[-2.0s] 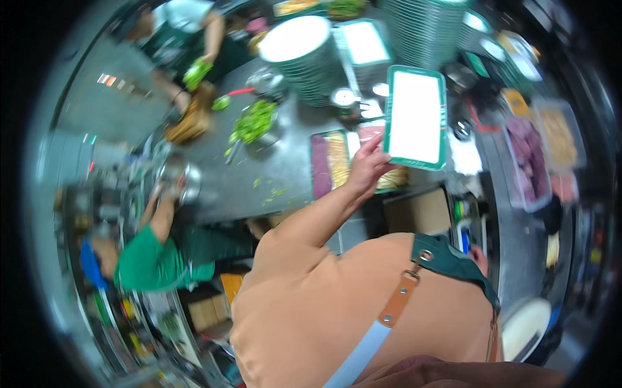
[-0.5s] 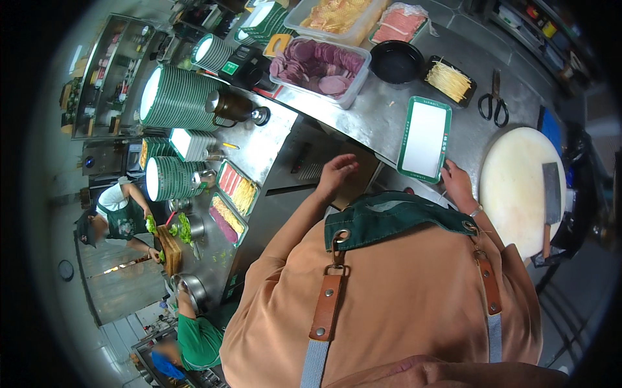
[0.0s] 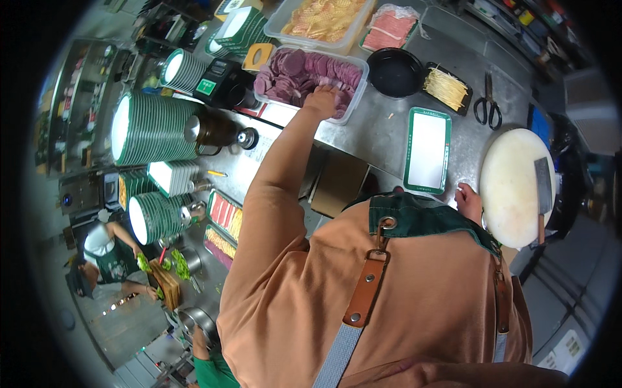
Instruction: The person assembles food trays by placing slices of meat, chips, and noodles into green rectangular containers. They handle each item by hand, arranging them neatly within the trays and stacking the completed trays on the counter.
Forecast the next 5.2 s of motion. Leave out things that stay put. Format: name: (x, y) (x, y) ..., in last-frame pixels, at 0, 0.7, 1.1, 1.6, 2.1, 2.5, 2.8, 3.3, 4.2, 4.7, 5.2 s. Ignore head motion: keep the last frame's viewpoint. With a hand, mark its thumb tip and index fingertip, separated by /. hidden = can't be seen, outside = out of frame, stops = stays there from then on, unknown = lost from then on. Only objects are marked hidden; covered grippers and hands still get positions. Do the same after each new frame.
small bunch of purple slices: (328, 95) (392, 61) (404, 86) (401, 74) (396, 72) (399, 80) (403, 89) (392, 113) (398, 148) (400, 151) (419, 149)
left hand: (333, 104)/(335, 91) (393, 68)/(391, 54) (398, 83)/(400, 75) (403, 65)/(396, 66) (392, 67)/(394, 64) (385, 70)/(399, 71) (388, 80)/(400, 82) (375, 104)/(386, 108) (394, 144)/(398, 135) (400, 152)/(399, 130) (395, 154)/(397, 143)
right hand: (457, 192)/(459, 186) (449, 203)/(451, 198) (450, 220)/(453, 215) (449, 195)/(451, 189) (409, 81)/(410, 80) (398, 84)/(399, 80) (406, 91)/(407, 86) (427, 127)/(426, 123) (426, 136)/(427, 128) (415, 142)/(418, 131) (425, 153)/(428, 146)

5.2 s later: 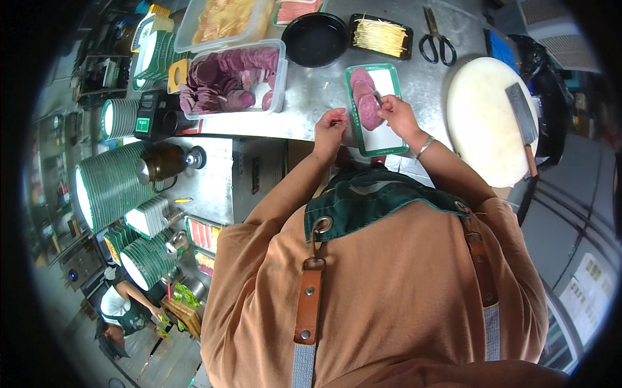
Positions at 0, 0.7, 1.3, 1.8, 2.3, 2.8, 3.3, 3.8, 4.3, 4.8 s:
bunch of purple slices: hidden hidden (256, 74) (264, 64) (326, 45) (328, 42) (332, 47) (328, 46) (322, 37) (320, 39)
left hand: (346, 123)/(345, 111) (250, 88)/(247, 87) (261, 76)/(249, 83) (260, 77)/(259, 84) (328, 52)/(312, 40) (324, 46)/(317, 38) (331, 49)/(325, 37) (326, 34)/(316, 40) (317, 33)/(315, 34) (311, 38)/(319, 34)
right hand: (379, 113)/(381, 104) (391, 116)/(392, 110) (394, 127)/(395, 123) (394, 124)/(396, 119) (405, 127)/(406, 122) (411, 132)/(412, 128) (410, 132)/(410, 129) (411, 133)/(411, 130) (391, 98)/(392, 92) (339, 45)/(341, 35)

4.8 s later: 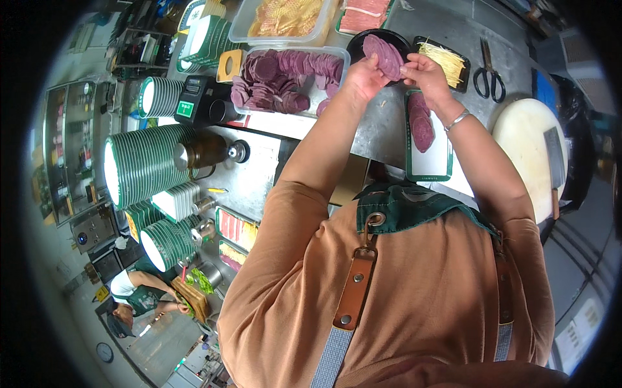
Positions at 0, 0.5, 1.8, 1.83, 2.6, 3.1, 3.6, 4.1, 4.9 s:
bunch of purple slices: (383, 56) (365, 60) (378, 105) (378, 107) (383, 125) (398, 134) (303, 91) (311, 81) hidden
purple oval slice: hidden (428, 112) (431, 149) (430, 153) stops
purple oval slice: hidden hidden hidden hidden hidden (411, 145) (431, 148) (428, 154) (421, 146)
left hand: (373, 53)/(382, 50) (359, 57)/(361, 53) (375, 106)/(377, 99) (374, 108)/(376, 101) (381, 127)/(381, 119) (396, 138)/(396, 129) (307, 90)/(299, 94) (316, 88)/(307, 81) (411, 152)/(411, 145)
right hand: (402, 67)/(404, 57) (435, 120)/(437, 116) (434, 152)/(436, 147) (434, 158)/(435, 153) (425, 149)/(427, 136) (416, 147)/(415, 135) (436, 154)/(436, 143) (434, 162)/(434, 153) (429, 156)/(430, 149)

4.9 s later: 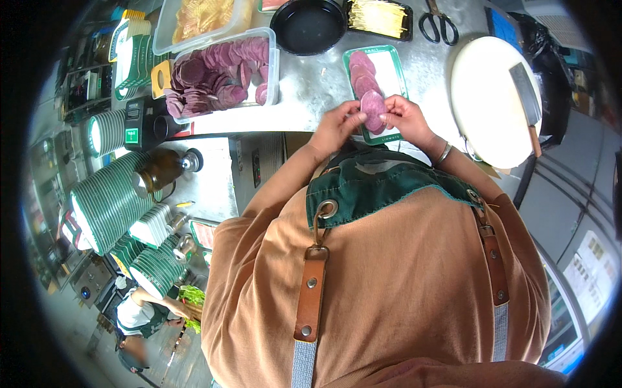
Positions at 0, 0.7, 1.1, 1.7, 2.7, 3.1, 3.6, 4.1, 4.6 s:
purple oval slice: (372, 107) (404, 107) (398, 112) (382, 126) stops
bunch of waffle-cut potato slices: hidden hidden hidden hidden hidden hidden (214, 10) (229, 13) (196, 15)
left hand: (362, 116)/(361, 109) (364, 122)/(365, 95) (367, 121)/(359, 90) (367, 120)/(361, 94) (353, 116)/(352, 103) (270, 51)/(269, 38) (235, 21)/outside (234, 20)/(231, 3) (210, 7)/outside
right hand: (384, 115)/(384, 108) (408, 113)/(409, 107) (404, 119)/(404, 111) (391, 131)/(387, 125) (387, 123)/(386, 113) (412, 122)/(412, 117) (432, 147)/(431, 144) (423, 148)/(423, 145) (415, 135)/(414, 132)

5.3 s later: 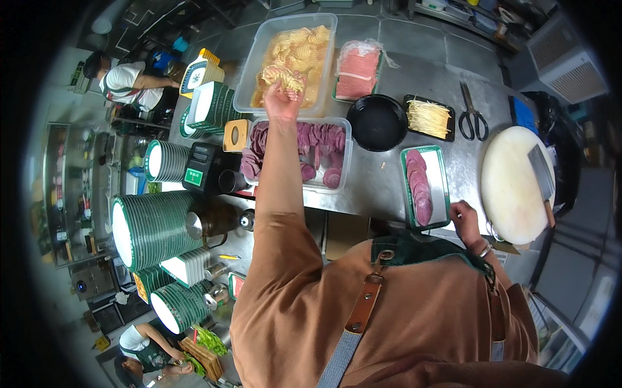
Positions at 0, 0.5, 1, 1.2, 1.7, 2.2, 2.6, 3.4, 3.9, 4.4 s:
bunch of waffle-cut potato slices: (284, 80) (416, 159) (456, 174) (478, 175) (509, 187) (506, 193) (492, 197) (531, 217) (532, 218) (524, 216)
single waffle-cut potato slice: hidden hidden hidden hidden hidden hidden hidden hidden (527, 216) (535, 200)
left hand: (280, 79)/(284, 72) (403, 147)/(416, 142) (437, 158)/(455, 156) (462, 161)/(476, 158) (495, 169)/(506, 171) (495, 174)/(507, 176) (486, 178)/(498, 180) (520, 197)/(531, 201) (524, 198)/(533, 198) (518, 195)/(528, 194)
right hand: (453, 212)/(452, 208) (434, 178)/(437, 170) (469, 180)/(470, 177) (490, 181)/(491, 177) (513, 195)/(518, 187) (513, 192)/(516, 188) (519, 200)/(522, 192) (531, 223)/(533, 214) (540, 219)/(547, 201) (539, 205)/(541, 197)

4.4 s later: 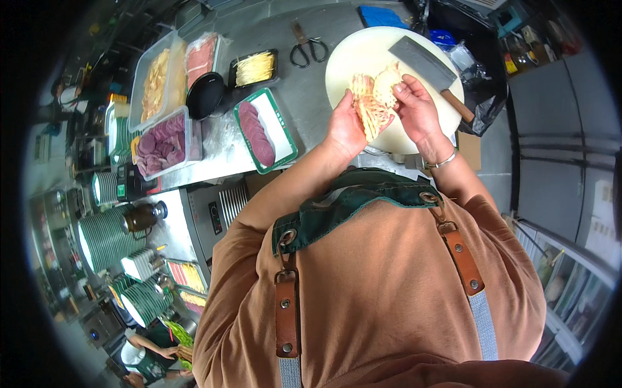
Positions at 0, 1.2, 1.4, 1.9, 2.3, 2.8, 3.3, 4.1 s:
bunch of waffle-cut potato slices: (369, 108) (246, 165) (248, 161) (253, 150) (271, 144) (258, 158) (247, 159) (263, 134)
single waffle-cut potato slice: (388, 85) (271, 96) (269, 98) (256, 101) (259, 100) (270, 98) (267, 104) (260, 103)
left hand: (347, 89)/(372, 83) (229, 162)/(246, 150) unknown
right hand: (396, 89)/(399, 78) (274, 91)/(273, 85) (274, 94)/(273, 86) (265, 113)/(267, 108) (275, 108)/(266, 99) (272, 95)/(270, 89) (265, 94)/(262, 88) (272, 139)/(272, 126)

